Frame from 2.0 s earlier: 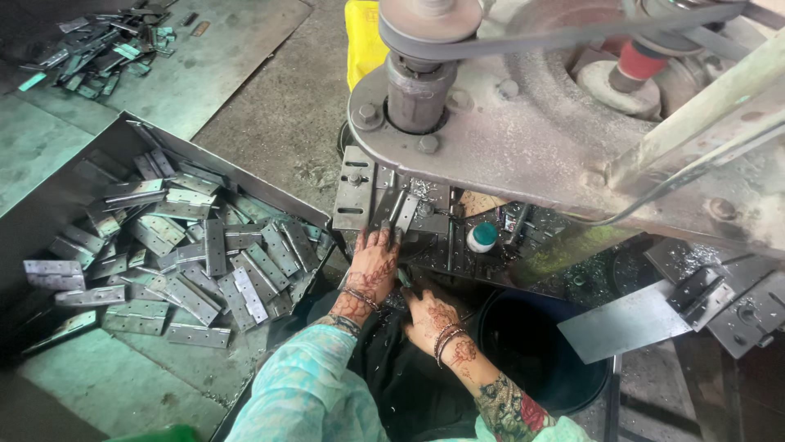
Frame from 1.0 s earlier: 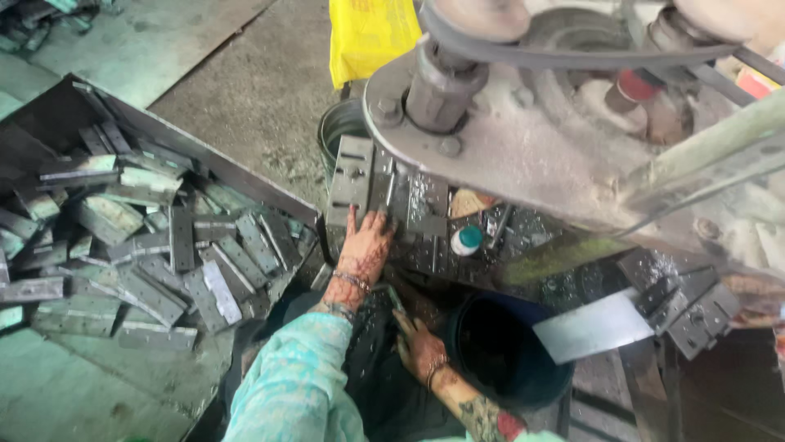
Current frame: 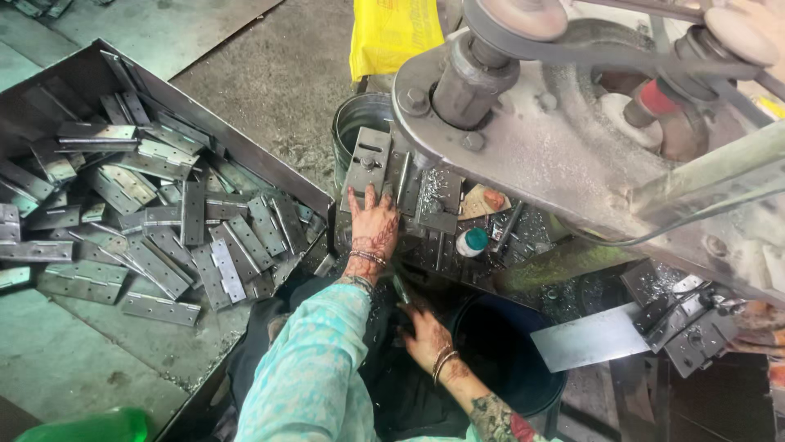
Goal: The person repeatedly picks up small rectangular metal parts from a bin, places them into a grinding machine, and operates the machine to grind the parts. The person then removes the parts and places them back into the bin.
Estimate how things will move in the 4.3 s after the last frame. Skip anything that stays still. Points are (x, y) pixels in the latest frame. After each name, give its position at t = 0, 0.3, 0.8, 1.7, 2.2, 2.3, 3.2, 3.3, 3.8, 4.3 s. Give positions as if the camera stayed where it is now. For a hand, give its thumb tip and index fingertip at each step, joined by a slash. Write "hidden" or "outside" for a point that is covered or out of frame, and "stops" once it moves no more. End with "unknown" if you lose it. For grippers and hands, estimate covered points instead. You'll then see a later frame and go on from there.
steel butt hinge: (402, 182) (406, 172) (398, 172) (396, 173) (399, 203) (399, 203) (396, 205) (395, 195) (397, 190) (394, 184)
bent metal machine lever handle: (402, 293) (401, 288) (397, 280) (400, 273) (408, 274) (407, 274) (406, 277) (406, 277) (399, 270) (395, 276)
left hand: (393, 217)/(394, 210) (398, 198)/(400, 189) (384, 206)/(391, 187) (384, 204)/(384, 184) (378, 241)/(386, 221) (383, 238)/(389, 220) (365, 216)/(363, 186) (384, 224)/(378, 199) (379, 225)/(384, 208) (380, 221)/(383, 204)
right hand: (402, 327)/(402, 298) (408, 320)/(409, 298) (403, 311)/(403, 292) (403, 301)/(401, 285) (410, 301)/(406, 284) (407, 304)/(405, 282) (405, 241)/(407, 232) (401, 239)/(400, 224) (402, 315)/(413, 279) (400, 318)/(407, 283)

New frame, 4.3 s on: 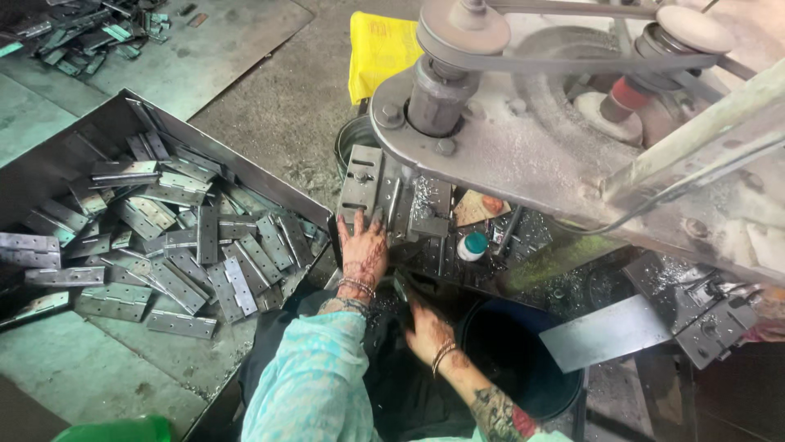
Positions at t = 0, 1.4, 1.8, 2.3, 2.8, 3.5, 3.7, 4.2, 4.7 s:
steel butt hinge: (394, 203) (394, 186) hidden hidden hidden hidden hidden hidden hidden
steel butt hinge: (232, 290) (232, 290) (232, 290) (232, 290) (218, 293) (390, 213) (401, 215) (396, 214) (398, 209)
bent metal machine lever handle: (401, 291) (402, 303) (400, 298) (395, 286) (396, 286) (405, 287) (405, 288) (404, 286) (405, 308)
left hand: (382, 239)/(385, 223) (388, 198)/(390, 187) (321, 254)/(315, 233) (239, 315)/(218, 303) (235, 307)/(201, 304) (390, 261)/(392, 236) (387, 263)/(401, 239) (380, 250)/(381, 237) (382, 245)/(385, 226)
right hand: (408, 333)/(413, 298) (403, 336)/(404, 308) (406, 329)/(406, 301) (403, 319)/(402, 289) (403, 319)/(402, 291) (404, 326)/(403, 295) (406, 328)/(403, 296) (403, 325)/(404, 292) (404, 342)/(401, 315)

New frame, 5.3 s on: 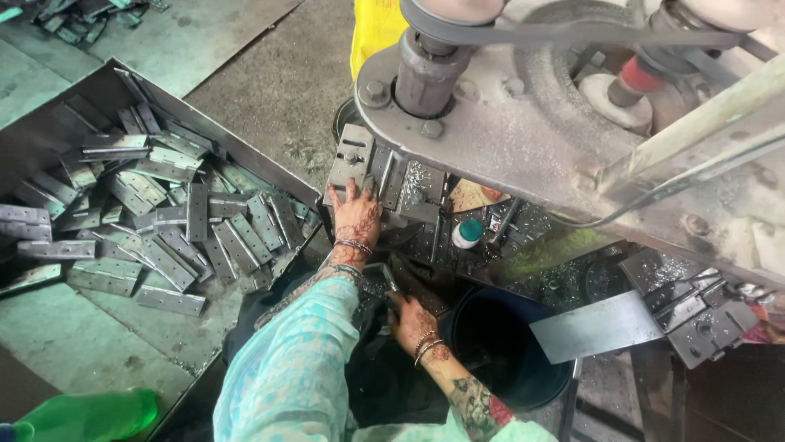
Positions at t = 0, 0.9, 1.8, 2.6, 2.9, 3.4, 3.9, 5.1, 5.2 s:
steel butt hinge: (386, 179) (387, 176) (384, 171) (389, 170) (386, 169) (383, 203) (370, 224) (377, 193) (378, 194)
left hand: (374, 210)/(375, 197) (375, 206)/(377, 199) (380, 194)/(376, 182) (380, 189)/(381, 171) (377, 196)/(376, 183) (368, 243)/(368, 223) (352, 237)/(357, 214) (379, 236)/(371, 217) (376, 236)/(371, 216)
right hand: (389, 317)/(390, 295) (391, 313)/(391, 289) (388, 315)/(389, 296) (388, 327)/(387, 310) (389, 307)/(387, 288) (391, 301)/(390, 283) (401, 273)/(410, 246) (386, 318)/(398, 278) (387, 313)/(398, 281)

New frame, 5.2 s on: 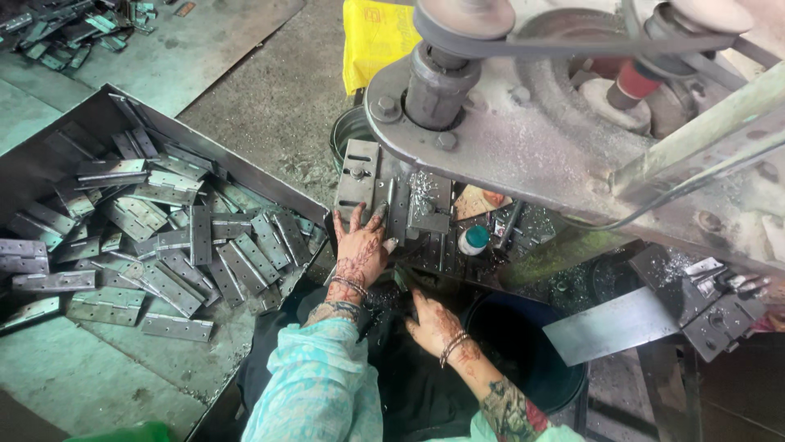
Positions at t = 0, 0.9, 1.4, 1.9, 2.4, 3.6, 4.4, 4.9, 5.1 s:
steel butt hinge: (391, 204) (395, 202) (396, 196) (395, 186) (397, 182) hidden hidden hidden hidden
bent metal machine lever handle: (402, 281) (406, 298) (409, 301) (406, 289) (405, 279) (396, 283) (407, 282) stops
left hand: (389, 245)/(382, 225) (384, 235)/(386, 220) (383, 221)/(386, 200) (386, 206)/(388, 187) (388, 213)/(388, 193) (199, 357)/(186, 329) (268, 421)/(261, 389) (272, 414)/(267, 381) (272, 416)/(270, 382)
right hand: (405, 322)/(413, 288) (407, 335)/(416, 295) (407, 339)/(415, 301) (413, 326)/(409, 297) (405, 316)/(408, 286) (396, 309)/(397, 278) (456, 302)/(457, 298) (464, 328)/(461, 315) (435, 358)/(432, 341)

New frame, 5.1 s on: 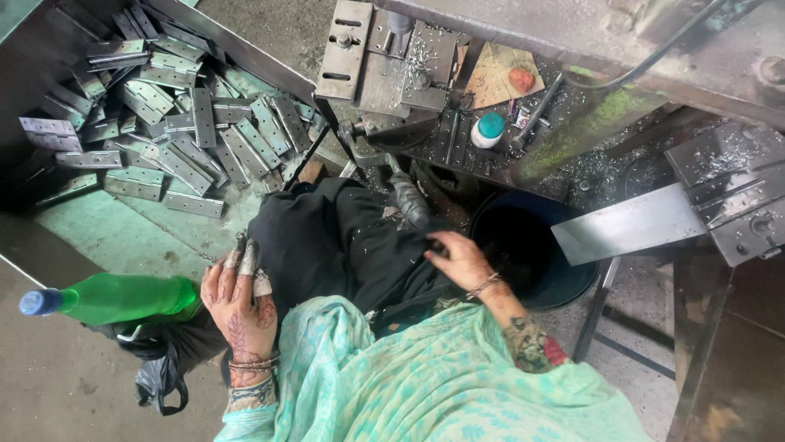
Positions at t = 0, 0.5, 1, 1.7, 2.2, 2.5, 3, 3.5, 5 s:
steel butt hinge: hidden hidden hidden hidden hidden (252, 170) (257, 180) (219, 190) (215, 178)
left hand: (257, 280)/(252, 249) (253, 288)/(245, 254) (245, 291)/(232, 262) (241, 266)/(224, 244) (267, 212)/(254, 196) (279, 187)/(252, 176) (249, 190)/(229, 184) (194, 203)/(180, 192) (207, 206)/(185, 188)
right hand: (431, 254)/(430, 237) (440, 251)/(440, 242) (461, 247)/(458, 239) (453, 219)/(451, 205) (402, 198)/(403, 174) (401, 200)/(396, 176) (404, 202)/(399, 177) (405, 201)/(402, 173) (407, 203)/(413, 177)

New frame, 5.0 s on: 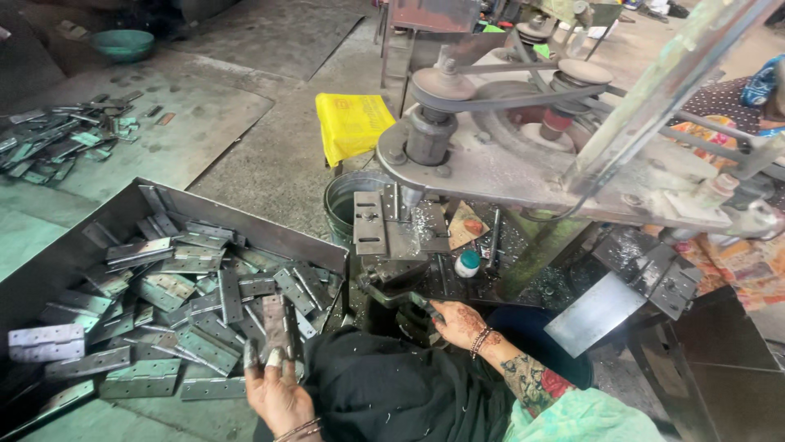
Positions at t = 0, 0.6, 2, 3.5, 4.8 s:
steel butt hinge: (280, 329) (287, 317) (408, 239) (404, 238) (399, 229)
left hand: (275, 355)/(252, 344) (280, 345)/(256, 331) (406, 285)/(413, 261) (401, 268)/(399, 257) (394, 253)/(394, 245)
right hand: (435, 320)/(431, 299) (434, 320)/(433, 306) (431, 330)/(433, 312) (433, 333)/(430, 303) (429, 345)/(424, 318)

